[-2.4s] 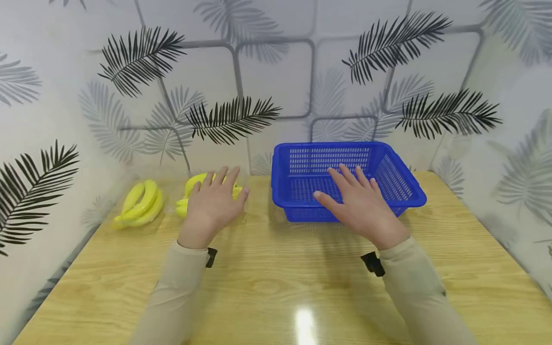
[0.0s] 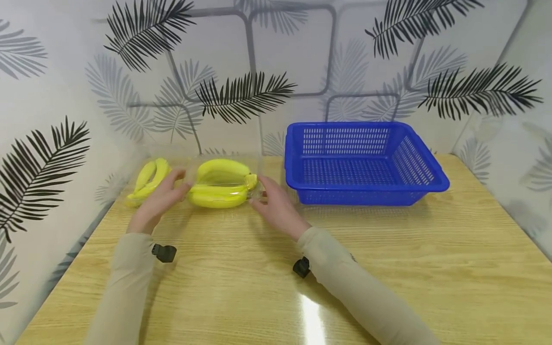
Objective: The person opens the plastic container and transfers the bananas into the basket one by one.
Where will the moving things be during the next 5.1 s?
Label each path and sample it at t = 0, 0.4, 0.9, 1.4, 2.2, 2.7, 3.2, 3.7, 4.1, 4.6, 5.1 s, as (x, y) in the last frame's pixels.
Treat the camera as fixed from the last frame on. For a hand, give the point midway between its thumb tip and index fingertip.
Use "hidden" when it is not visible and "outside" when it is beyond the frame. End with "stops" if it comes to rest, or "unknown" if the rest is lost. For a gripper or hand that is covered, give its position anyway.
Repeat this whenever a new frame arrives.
clear plastic clamshell container: (223, 180) (225, 186) (225, 192) (222, 192) (224, 192) (225, 191) stops
bunch of three yellow bananas: (223, 171) (226, 176) (227, 181) stops
bunch of two yellow bananas: (219, 196) (222, 202) (222, 208) stops
left hand: (197, 175) (199, 181) (199, 187) (189, 186) (191, 195) (194, 196) stops
right hand: (257, 185) (260, 194) (263, 204) (258, 192) (248, 196) (247, 194) (250, 189) (262, 171) (267, 165) (265, 162) (259, 170)

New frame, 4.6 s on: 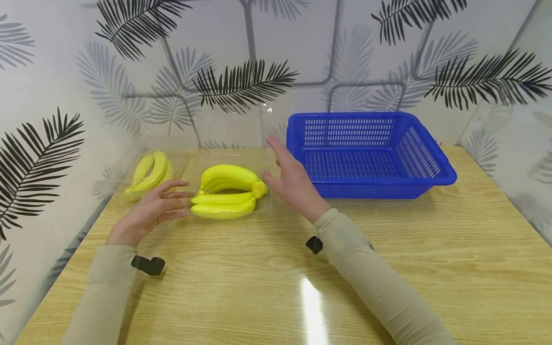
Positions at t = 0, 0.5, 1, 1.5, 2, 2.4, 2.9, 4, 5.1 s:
bunch of three yellow bananas: (229, 176) (229, 176) (229, 176) (228, 178) (229, 177) (229, 173) (227, 164) (316, 127) (351, 152)
right hand: (266, 156) (259, 164) (248, 172) (246, 176) (248, 174) (248, 170) (250, 160) (330, 131) (361, 150)

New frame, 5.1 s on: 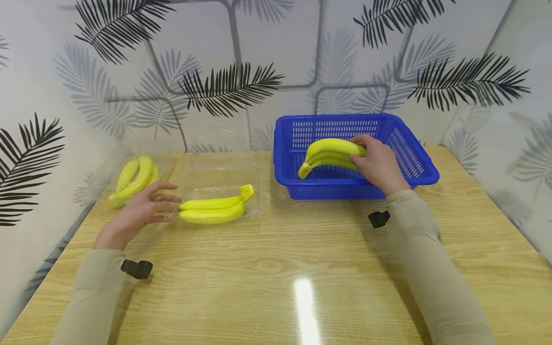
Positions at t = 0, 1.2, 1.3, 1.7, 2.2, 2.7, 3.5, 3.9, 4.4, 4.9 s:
bunch of two yellow bananas: (213, 211) (213, 211) (213, 211) (213, 211) (213, 211) (213, 211) (211, 209) (211, 207) (212, 206) (214, 195)
right hand: (347, 151) (344, 157) (342, 154) (308, 154) (250, 185) (242, 197) (238, 200) (235, 205) (237, 204) (240, 194)

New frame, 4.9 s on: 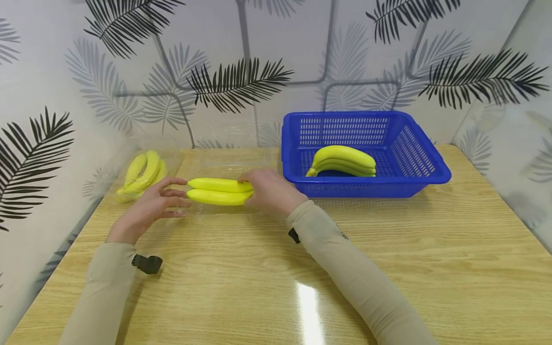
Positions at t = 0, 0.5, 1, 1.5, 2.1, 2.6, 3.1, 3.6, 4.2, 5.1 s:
bunch of two yellow bananas: (221, 192) (218, 178) (245, 154) (299, 146) (334, 159) (336, 172) (343, 171) stops
left hand: (196, 190) (194, 188) (195, 190) (196, 190) (197, 191) (197, 190) (197, 190) (197, 190) (197, 190) (145, 166)
right hand: (247, 191) (245, 181) (270, 162) (316, 157) (348, 165) (353, 167) (363, 168) (366, 164) (354, 151) (222, 173)

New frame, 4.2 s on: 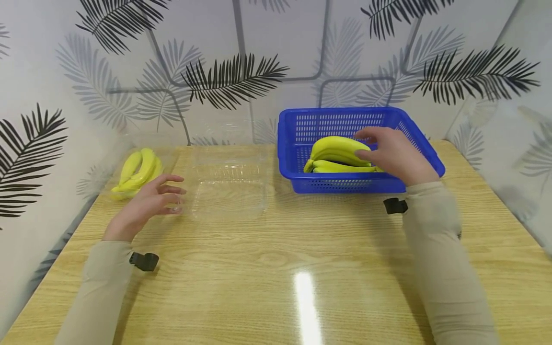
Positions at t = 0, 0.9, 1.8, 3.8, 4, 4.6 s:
clear plastic clamshell container with bananas: (138, 171) (138, 171) (138, 171) (120, 176) (126, 173) (155, 160)
left hand: (193, 187) (141, 164) (107, 173) unknown
right hand: (349, 148) (217, 170) (154, 192) (150, 188) (159, 175) (198, 151)

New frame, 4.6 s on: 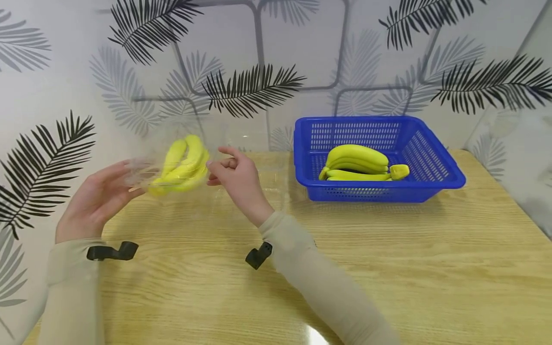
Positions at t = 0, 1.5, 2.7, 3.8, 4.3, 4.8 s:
clear plastic clamshell container with bananas: (177, 165) (295, 185) (337, 241) (340, 243) stops
left hand: (150, 164) (254, 193) (296, 239) (301, 241) (304, 242) (307, 246)
right hand: (218, 156) (335, 176) (374, 227) (373, 233) (379, 222) (336, 261)

